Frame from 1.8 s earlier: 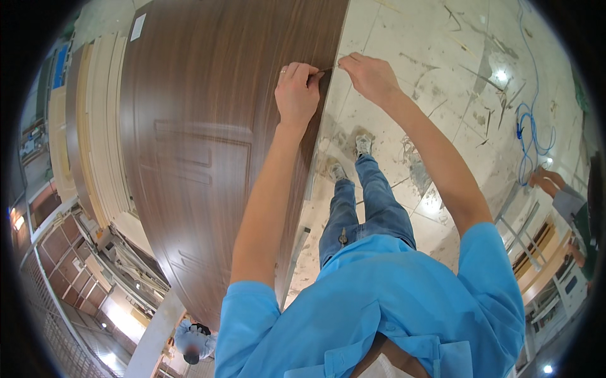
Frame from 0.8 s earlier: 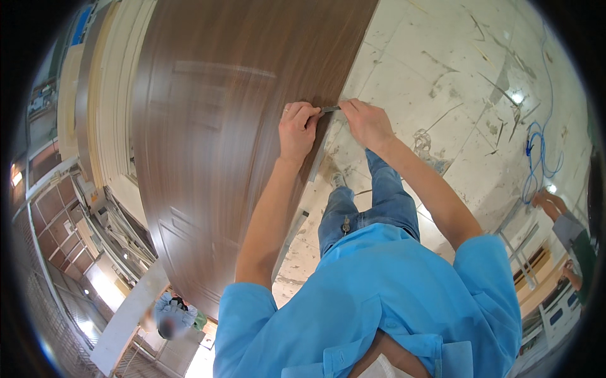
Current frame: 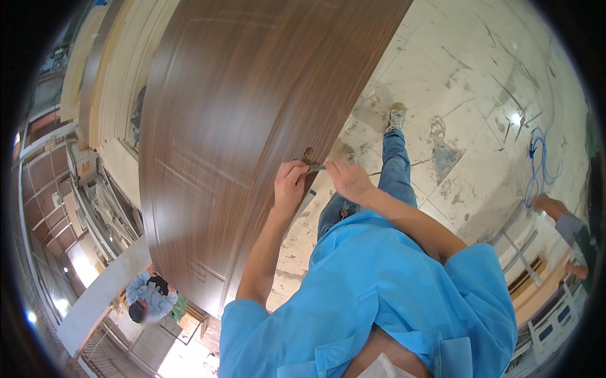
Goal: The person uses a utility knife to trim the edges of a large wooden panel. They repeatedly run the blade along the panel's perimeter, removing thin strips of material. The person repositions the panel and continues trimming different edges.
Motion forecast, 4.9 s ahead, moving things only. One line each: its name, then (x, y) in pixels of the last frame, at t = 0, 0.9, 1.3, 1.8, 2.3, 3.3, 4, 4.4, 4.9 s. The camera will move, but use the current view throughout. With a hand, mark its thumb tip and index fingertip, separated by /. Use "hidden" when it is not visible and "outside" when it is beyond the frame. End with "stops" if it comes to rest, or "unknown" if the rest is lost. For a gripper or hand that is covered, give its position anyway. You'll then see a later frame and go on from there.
metal utility knife blade: (316, 168) outside outside (380, 33) (325, 134) (307, 167) (291, 201) (318, 149) (420, 175)
left hand: (306, 173)/(307, 169) (386, 42)/(387, 25) (331, 120)/(327, 98) (274, 163)/(261, 147) (238, 208)/(227, 196) (237, 208)/(225, 196) (237, 207)/(225, 196) (238, 208)/(225, 195) (346, 121)/(349, 99)
right hand: (333, 177)/(328, 169) outside outside (383, 53)/(379, 32) (339, 149)/(322, 135) (311, 182)/(306, 168) (303, 212)/(291, 199) (328, 166)/(315, 148) (416, 180)/(416, 177)

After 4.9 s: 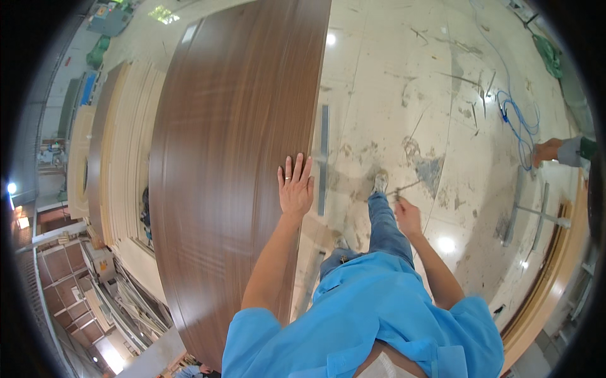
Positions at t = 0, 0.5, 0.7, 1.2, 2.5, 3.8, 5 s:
metal utility knife blade: (398, 197) (432, 104) (401, 76) (325, 10) (308, 146) (291, 268) (288, 308)
left hand: (312, 178)/(307, 158) (317, 87)/(313, 72) (322, 60)/(319, 45) (369, 183)/(359, 178) (368, 289)/(367, 287) (336, 341)/(338, 338) (325, 363)/(328, 361)
right hand: (396, 202)/(395, 200) (431, 110)/(430, 112) (401, 79)/(400, 76) (326, 14)/(321, 10) (311, 150)/(305, 142) (299, 275)/(288, 267) (295, 315)/(289, 308)

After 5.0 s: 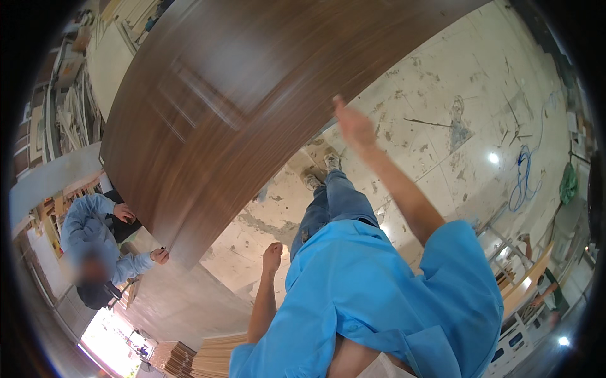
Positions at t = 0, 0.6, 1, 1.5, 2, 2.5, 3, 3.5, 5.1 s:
metal utility knife blade: (336, 100) (415, 35) (324, 111) (291, 134) (267, 160) (254, 172) (234, 200) (236, 190) (202, 236)
left hand: (279, 244)/(281, 244) (282, 231)/(282, 228) (278, 233)/(278, 231) (254, 245)/(256, 243) (248, 252)/(250, 250) (245, 256)/(247, 253) (247, 261)/(250, 260) (243, 265)/(246, 262) (227, 283)/(231, 282)
right hand: (336, 115)/(335, 103) (418, 39)/(418, 34) (340, 111)/(335, 102) (297, 145)/(293, 133) (278, 170)/(269, 159) (262, 185)/(254, 173) (244, 209)/(235, 198) (244, 200)/(236, 190) (212, 240)/(208, 233)

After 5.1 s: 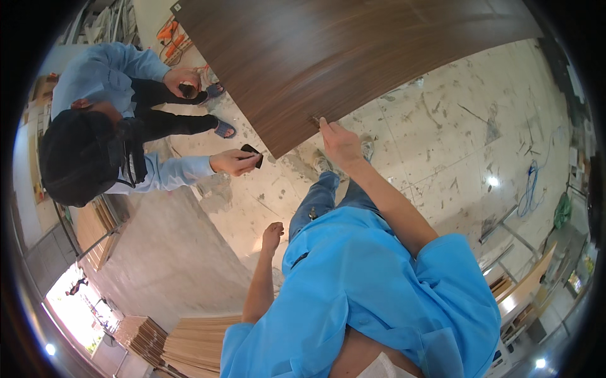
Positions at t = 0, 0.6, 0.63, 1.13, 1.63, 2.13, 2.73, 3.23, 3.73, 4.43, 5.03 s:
metal utility knife blade: (316, 122) (366, 96) (365, 91) (338, 112) (308, 130) (281, 150) (279, 149) (295, 134) (269, 165) (267, 169) (392, 177)
left hand: (280, 223)/(282, 224) (281, 216)/(283, 214) (281, 217)/(283, 215) (238, 221)/(241, 221) (237, 215)/(241, 215) (239, 219)/(242, 220) (237, 221)/(239, 221) (234, 215)/(237, 214) (235, 217)/(239, 217) (234, 212)/(237, 212) (289, 156)/(293, 146)
right hand: (332, 129)/(328, 119) (346, 117)/(345, 109) (354, 111)/(353, 104) (337, 125)/(337, 113) (308, 144)/(307, 132) (285, 161)/(283, 153) (287, 160)/(283, 148) (296, 148)/(296, 138) (276, 171)/(272, 162) (271, 175)/(266, 168) (386, 184)/(390, 178)

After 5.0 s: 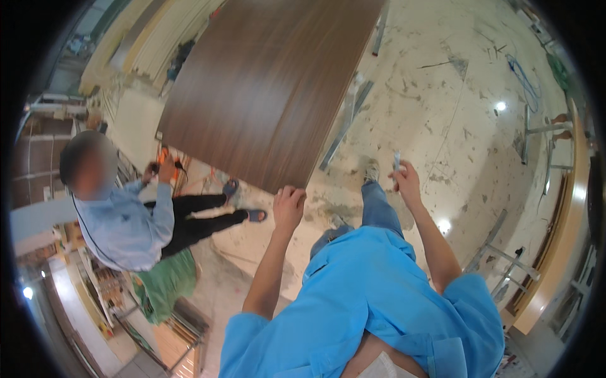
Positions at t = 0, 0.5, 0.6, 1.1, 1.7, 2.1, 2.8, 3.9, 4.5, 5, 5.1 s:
metal utility knife blade: (396, 163) (439, 115) (445, 95) (454, 38) (472, 21) outside outside outside outside outside outside
left hand: (305, 200)/(303, 190) (333, 115)/(336, 98) (339, 100)/(342, 84) (370, 38)/(369, 26) outside outside outside outside outside outside outside
right hand: (395, 172)/(395, 166) (436, 123)/(435, 124) (443, 103)/(442, 104) (452, 41)/(452, 45) (471, 21)/(469, 22) outside outside outside outside outside outside

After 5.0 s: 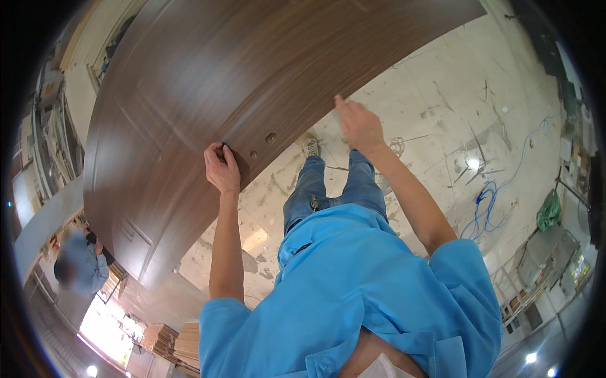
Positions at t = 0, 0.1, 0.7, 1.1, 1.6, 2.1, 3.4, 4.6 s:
metal utility knife blade: (338, 98) (347, 91) (349, 88) (359, 78) (323, 108) (287, 140) (500, 144) (471, 4)
left hand: (225, 147)/(221, 145) (225, 145)/(222, 144) (227, 144)/(223, 142) (228, 144)/(224, 142) (229, 144)/(225, 142) (228, 144)/(224, 142) (447, 23)/(454, 17) outside
right hand: (343, 115)/(336, 100) (351, 106)/(346, 89) (348, 103)/(345, 88) (356, 96)/(355, 80) (323, 126)/(321, 108) (292, 156)/(285, 140) (496, 146)/(493, 144) (470, 2)/(469, 3)

